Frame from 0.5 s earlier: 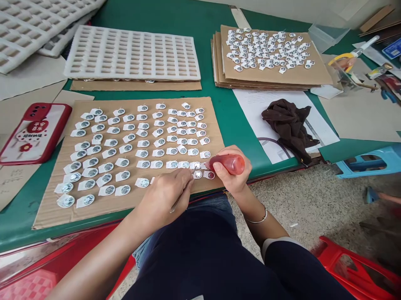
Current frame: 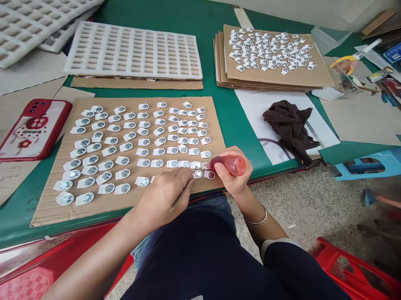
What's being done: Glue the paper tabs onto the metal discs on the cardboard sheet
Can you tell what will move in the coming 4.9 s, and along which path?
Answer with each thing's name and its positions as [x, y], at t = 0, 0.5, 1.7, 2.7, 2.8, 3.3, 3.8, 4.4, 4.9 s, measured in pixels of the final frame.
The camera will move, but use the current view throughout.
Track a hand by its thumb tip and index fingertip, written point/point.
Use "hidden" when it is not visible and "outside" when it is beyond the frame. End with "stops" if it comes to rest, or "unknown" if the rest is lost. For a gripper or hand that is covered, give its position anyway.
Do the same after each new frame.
red glue squeeze bottle: [229, 165] [229, 165] [229, 163] [226, 165] [225, 165] [244, 147] [220, 101] [216, 108] [207, 117]
thin metal tweezers: [180, 195] [178, 193] [175, 185] [171, 178] [170, 178] [169, 176] [175, 170] [177, 170] [190, 168]
left hand: [191, 183]/[191, 187] [190, 181]/[189, 188] [189, 177]/[189, 182] [188, 174]/[187, 178] [188, 174]/[187, 177] [186, 171]/[185, 173] [186, 163]/[188, 162] [187, 161]/[189, 161] [188, 171]/[194, 172]
right hand: [215, 164]/[221, 157] [216, 164]/[221, 158] [217, 162]/[220, 160] [213, 164]/[216, 159] [213, 165]/[216, 160] [241, 143]/[240, 136] [211, 89]/[212, 98] [208, 98]/[211, 105] [193, 110]/[199, 116]

